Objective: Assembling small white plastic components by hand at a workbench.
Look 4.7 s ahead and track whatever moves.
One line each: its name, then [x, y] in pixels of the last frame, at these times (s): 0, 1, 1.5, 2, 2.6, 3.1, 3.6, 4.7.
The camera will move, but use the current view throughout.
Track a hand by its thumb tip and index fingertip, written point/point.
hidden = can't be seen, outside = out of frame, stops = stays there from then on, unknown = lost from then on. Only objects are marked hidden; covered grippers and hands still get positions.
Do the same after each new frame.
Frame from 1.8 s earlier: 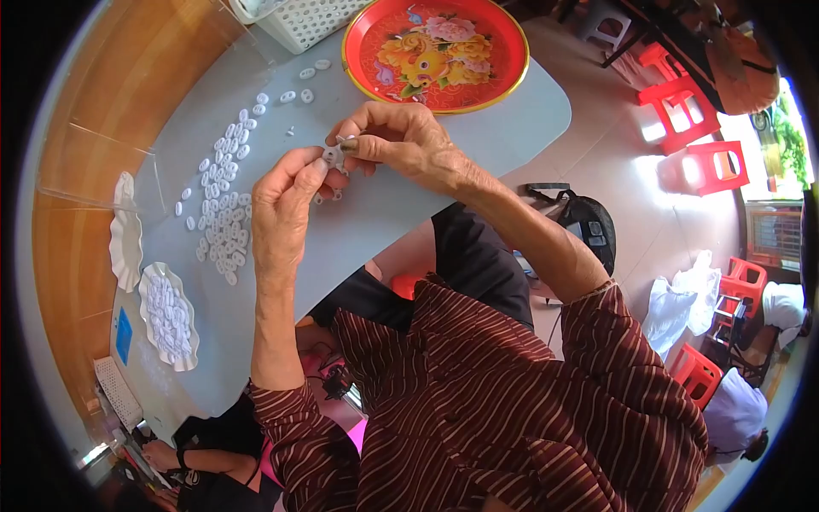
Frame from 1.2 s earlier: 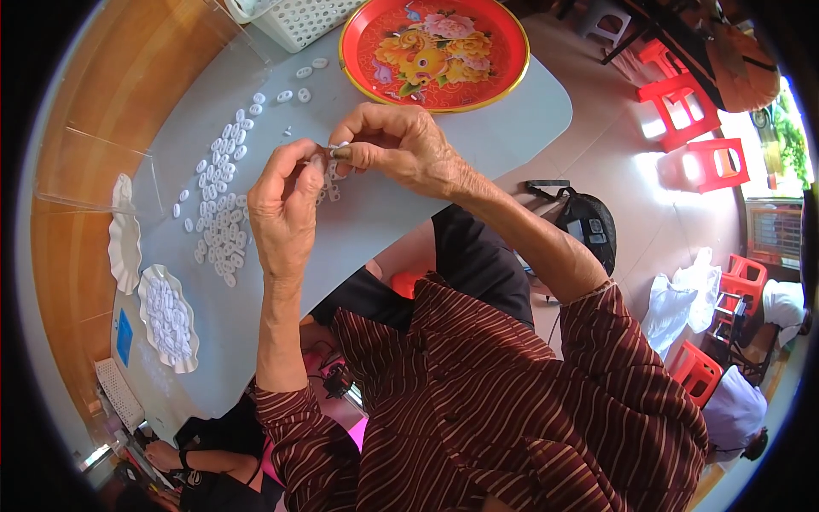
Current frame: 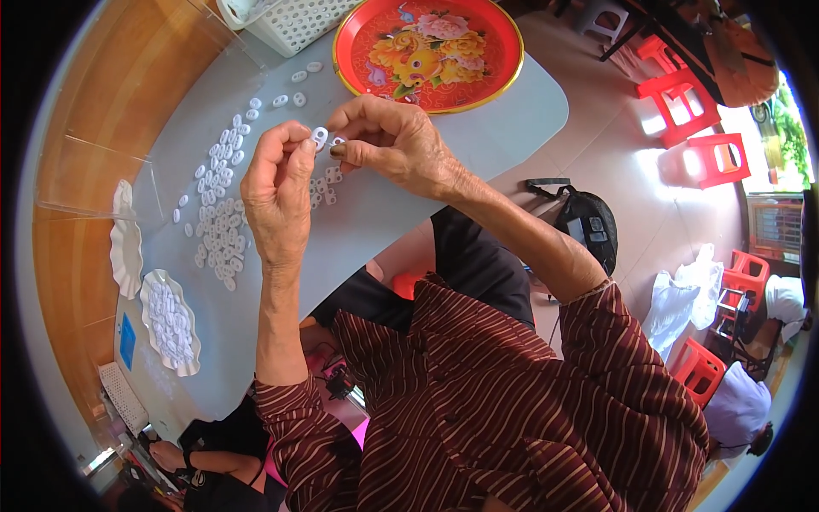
white oval plastic shell: [320, 136] [324, 144] [328, 155] [328, 162] [331, 170] [337, 170] hidden hidden
white two-hole plastic insert: [338, 143] [332, 157] [333, 165] [333, 171] [337, 172] [343, 170] hidden hidden
left hand: [304, 142]/[304, 131] [312, 138]/[318, 151] [313, 145]/[318, 167] [313, 155]/[314, 173] [318, 162]/[318, 180] [323, 163]/[331, 180] [194, 203]/[231, 205] [202, 287]/[219, 277]
right hand: [339, 150]/[333, 131] [334, 168]/[325, 139] [332, 181]/[329, 149] [331, 191]/[331, 159] [334, 191]/[334, 161] [342, 188]/[345, 168] outside [292, 296]/[282, 292]

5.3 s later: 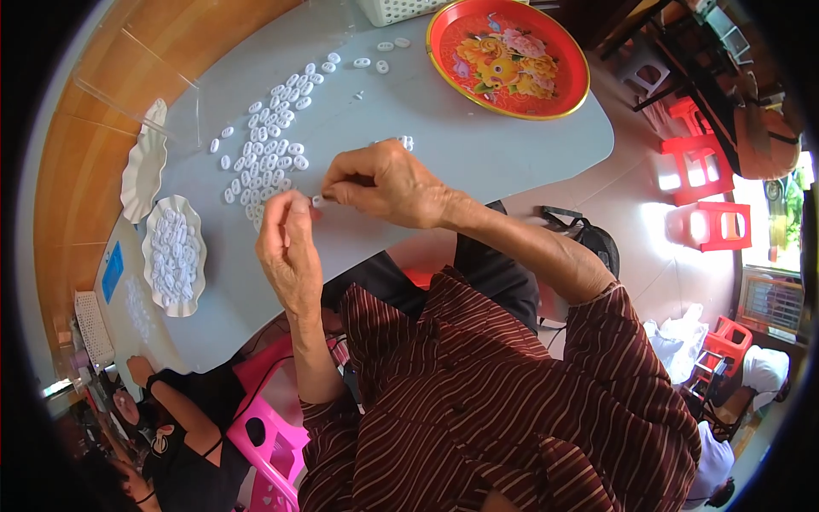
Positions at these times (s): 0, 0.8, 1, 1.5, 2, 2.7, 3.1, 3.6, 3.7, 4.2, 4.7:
white two-hole plastic insert: [319, 201] [349, 181] [355, 179] [351, 186] [354, 184] [360, 183] [420, 174] stops
left hand: [293, 203]/[299, 200] [348, 182]/[350, 181] [351, 184]/[357, 185] [342, 191]/[344, 190] [341, 187]/[342, 188] [353, 185]/[357, 186] [409, 177]/[408, 182] [405, 174]/[406, 177] [407, 176]/[407, 178] stops
right hand: [335, 196]/[328, 188] [363, 106]/[366, 105] [368, 52]/[368, 54] [378, 104]/[381, 103] [507, 71]/[504, 67] [420, 152]/[412, 144] [422, 162]/[412, 147] [421, 160]/[412, 140] [419, 162]/[411, 142] [415, 168]/[410, 166] [411, 168]/[417, 166]

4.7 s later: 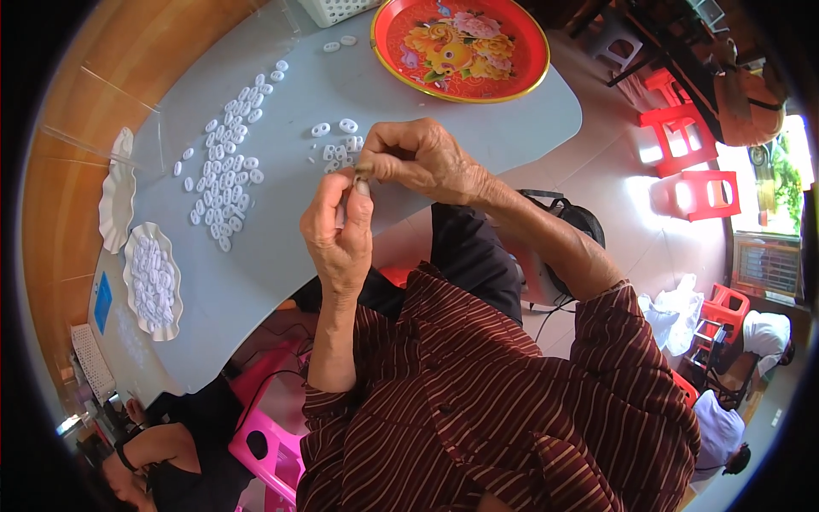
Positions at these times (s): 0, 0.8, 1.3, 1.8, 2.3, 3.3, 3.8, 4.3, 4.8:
white two-hole plastic insert: [361, 179] [358, 184] [363, 182] [364, 183] [369, 175] [367, 171] [355, 176] [362, 174] [371, 157]
white oval plastic shell: hidden hidden hidden hidden hidden [333, 154] [341, 159] [351, 156] [361, 144]
left hand: [361, 184]/[358, 184] [358, 184]/[360, 183] [366, 186]/[362, 185] [364, 186]/[363, 184] [253, 187]/[253, 172] [322, 157]/[339, 160] [340, 157]/[345, 166] [342, 157]/[339, 166] [356, 153]/[356, 156]
right hand: [361, 170]/[369, 167] [363, 172]/[368, 171] [362, 171]/[370, 168] [365, 177]/[372, 175] [371, 175]/[370, 171] [369, 171]/[358, 156] [364, 173]/[353, 143] [366, 175]/[355, 145] [373, 156]/[364, 134]

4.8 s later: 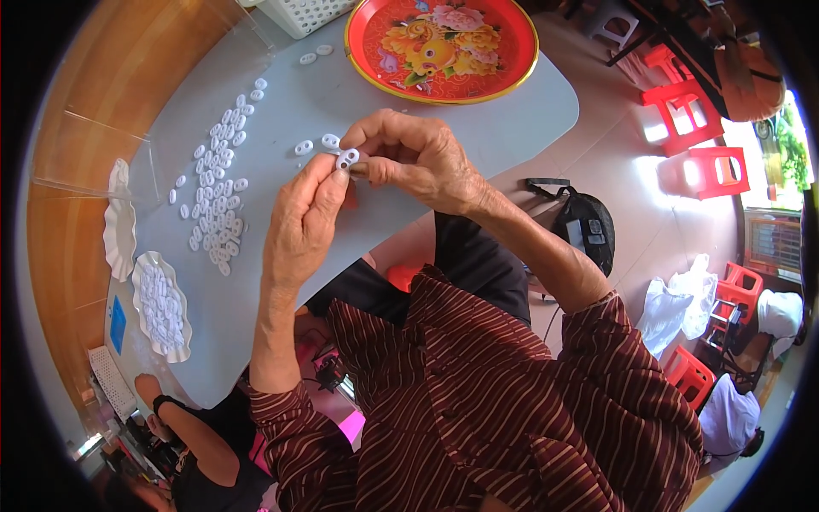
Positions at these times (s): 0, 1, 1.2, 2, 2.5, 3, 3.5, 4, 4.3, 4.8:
white two-hole plastic insert: [357, 172] [356, 172] [353, 179] [360, 188] [359, 171] hidden hidden hidden hidden hidden
white oval plastic shell: [303, 147] [303, 147] [303, 147] [303, 147] [303, 147] [303, 147] [298, 143] [301, 203] [321, 181] [335, 169]
white oval plastic shell: [347, 159] [345, 164] [344, 169] [354, 188] [352, 169] hidden hidden hidden hidden hidden
left hand: [341, 169]/[343, 170] [334, 165]/[338, 176] [331, 165]/[336, 178] [341, 185]/[350, 186] [343, 175]/[346, 192] [292, 231]/[316, 242] [295, 224]/[317, 238] [284, 197]/[317, 213] [308, 179]/[335, 185] [329, 180]/[333, 180]
right hand: [359, 171]/[349, 148] [357, 182]/[346, 151] [355, 195]/[342, 158] [360, 205]/[359, 176] [360, 169]/[352, 161] [291, 8]/[286, 7] [313, 135]/[310, 131] [319, 188]/[313, 177] [345, 171]/[336, 161] [338, 171]/[336, 164]

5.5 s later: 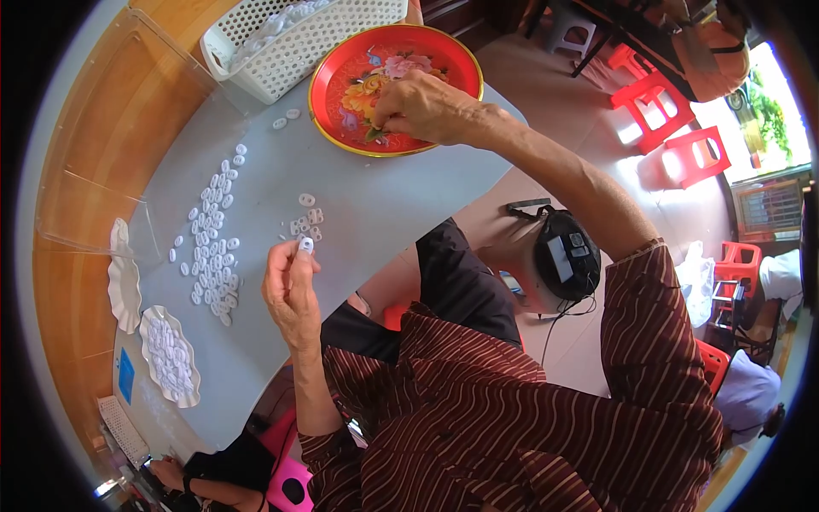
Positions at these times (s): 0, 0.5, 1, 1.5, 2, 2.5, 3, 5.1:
left hand: [301, 252]/[306, 250] [310, 250]/[307, 252] [304, 257]/[300, 255] [228, 249]/[224, 241] [284, 229]/[283, 220] [290, 226]/[286, 223] [309, 218]/[316, 214] [328, 226]/[333, 229]
right hand: [388, 121]/[385, 124] [378, 128]/[380, 124] [379, 118]/[377, 106] [335, 220]/[323, 211] [337, 214]/[332, 208] [331, 218]/[329, 215] [332, 204]/[321, 192] [325, 214]/[332, 214]

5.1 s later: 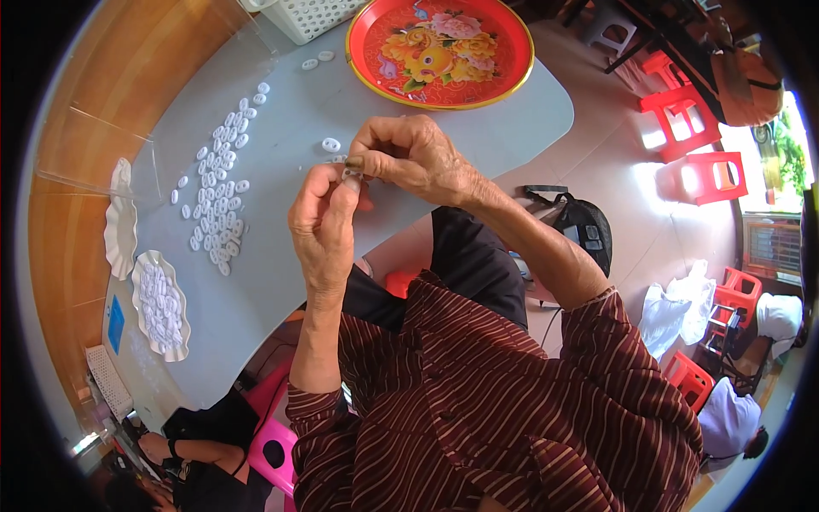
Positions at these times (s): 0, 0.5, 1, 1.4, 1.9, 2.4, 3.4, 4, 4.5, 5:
white oval plastic shell: [331, 145] [331, 145] [323, 135] [329, 146] [342, 148] [344, 145] [347, 143] [350, 147] [351, 153] [352, 168]
white two-hole plastic insert: [352, 173] [352, 162] [357, 157] [352, 153] [360, 155] [361, 154] [358, 152] [355, 159] [356, 164] [358, 170]
left hand: [352, 175]/[357, 180] [324, 167]/[326, 161] [318, 148]/[322, 127] [315, 140]/[331, 138] [327, 139]/[335, 137] [329, 138]/[333, 132] [337, 142]/[345, 149] [339, 144]/[338, 161] [336, 148]/[331, 168] [338, 163]/[349, 166]
right hand: [352, 161]/[358, 164] [356, 160]/[362, 163] [358, 158]/[363, 160] [357, 156]/[359, 155] [361, 160]/[352, 133] [362, 160]/[354, 131] [363, 153]/[355, 132] [364, 159]/[355, 134] [351, 183]/[348, 145] [355, 187]/[359, 159]

